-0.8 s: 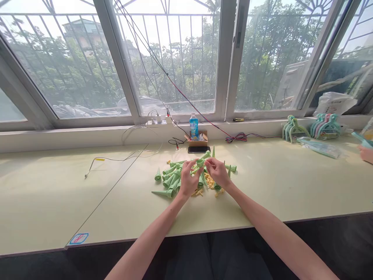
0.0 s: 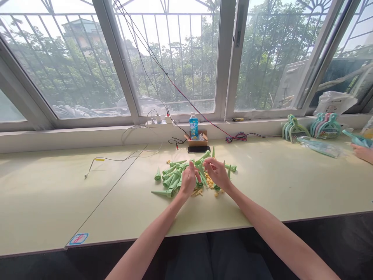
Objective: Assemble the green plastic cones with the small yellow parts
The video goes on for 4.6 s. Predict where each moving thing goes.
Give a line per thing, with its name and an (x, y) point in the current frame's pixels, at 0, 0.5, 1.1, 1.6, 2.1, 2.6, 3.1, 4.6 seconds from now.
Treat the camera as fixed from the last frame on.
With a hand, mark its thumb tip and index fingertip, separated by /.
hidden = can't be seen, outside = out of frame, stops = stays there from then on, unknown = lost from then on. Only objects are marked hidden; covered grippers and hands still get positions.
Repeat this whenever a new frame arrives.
left hand: (191, 162)/(201, 182) (191, 162)/(203, 181) (198, 164)/(204, 168) (204, 170)/(205, 160) (197, 163)/(201, 171) (200, 164)/(203, 173) (204, 169)/(203, 167) (202, 168)/(201, 161)

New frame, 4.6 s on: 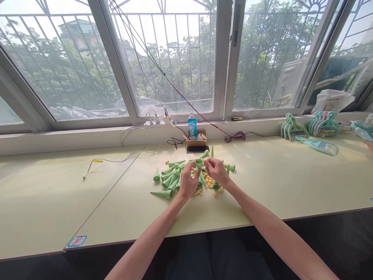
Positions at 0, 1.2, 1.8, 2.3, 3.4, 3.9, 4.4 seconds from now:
left hand: (201, 168)/(200, 161) (195, 162)/(198, 177) (202, 168)/(202, 161) (193, 162)/(201, 178) (202, 166)/(201, 165) (190, 161)/(202, 179) unknown

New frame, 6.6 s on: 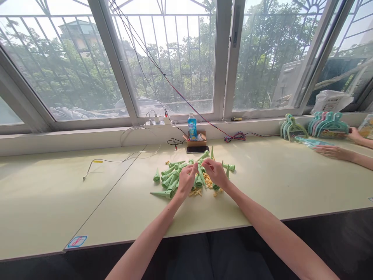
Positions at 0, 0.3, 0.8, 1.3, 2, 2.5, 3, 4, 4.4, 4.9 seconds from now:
left hand: (197, 163)/(201, 175) (202, 168)/(201, 166) (195, 163)/(200, 171) (191, 161)/(203, 178) (193, 162)/(203, 176) (201, 168)/(202, 161) (202, 169)/(203, 161) (203, 168)/(201, 169) (202, 167)/(200, 165) (192, 161)/(202, 174)

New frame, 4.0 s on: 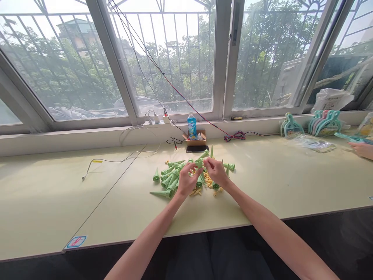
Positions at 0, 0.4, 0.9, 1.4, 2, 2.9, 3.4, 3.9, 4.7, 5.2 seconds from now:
left hand: (203, 168)/(201, 169) (201, 166)/(199, 164) (191, 161)/(202, 174) (193, 161)/(201, 175) (202, 169)/(204, 161) (200, 165)/(200, 170) (202, 168)/(198, 162) (192, 161)/(196, 174) (202, 169)/(200, 160) (201, 167)/(200, 160)

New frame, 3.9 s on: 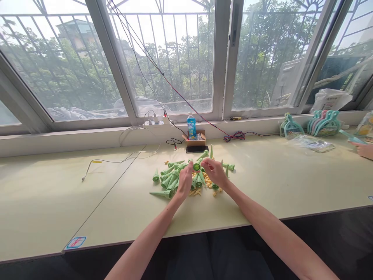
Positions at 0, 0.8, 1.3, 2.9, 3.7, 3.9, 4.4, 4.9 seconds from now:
left hand: (191, 161)/(196, 175) (201, 169)/(200, 160) (201, 168)/(199, 160) (202, 168)/(202, 166) (191, 161)/(192, 175) (193, 161)/(195, 175) (201, 168)/(202, 163) (191, 161)/(198, 174)
right hand: (202, 163)/(203, 169) (204, 160)/(207, 168) (203, 161)/(204, 166) (204, 161)/(210, 170) (199, 166)/(201, 170) (200, 165)/(202, 170) (204, 161)/(211, 170) (203, 161)/(205, 168)

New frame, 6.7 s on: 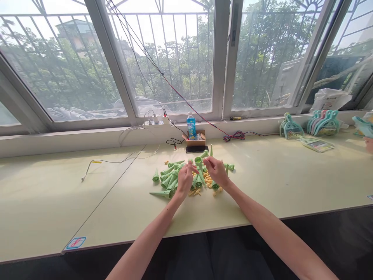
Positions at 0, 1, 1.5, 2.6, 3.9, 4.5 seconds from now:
left hand: (191, 161)/(199, 174) (194, 162)/(201, 169) (199, 166)/(203, 166) (193, 162)/(199, 178) (204, 170)/(202, 167) (190, 161)/(199, 173)

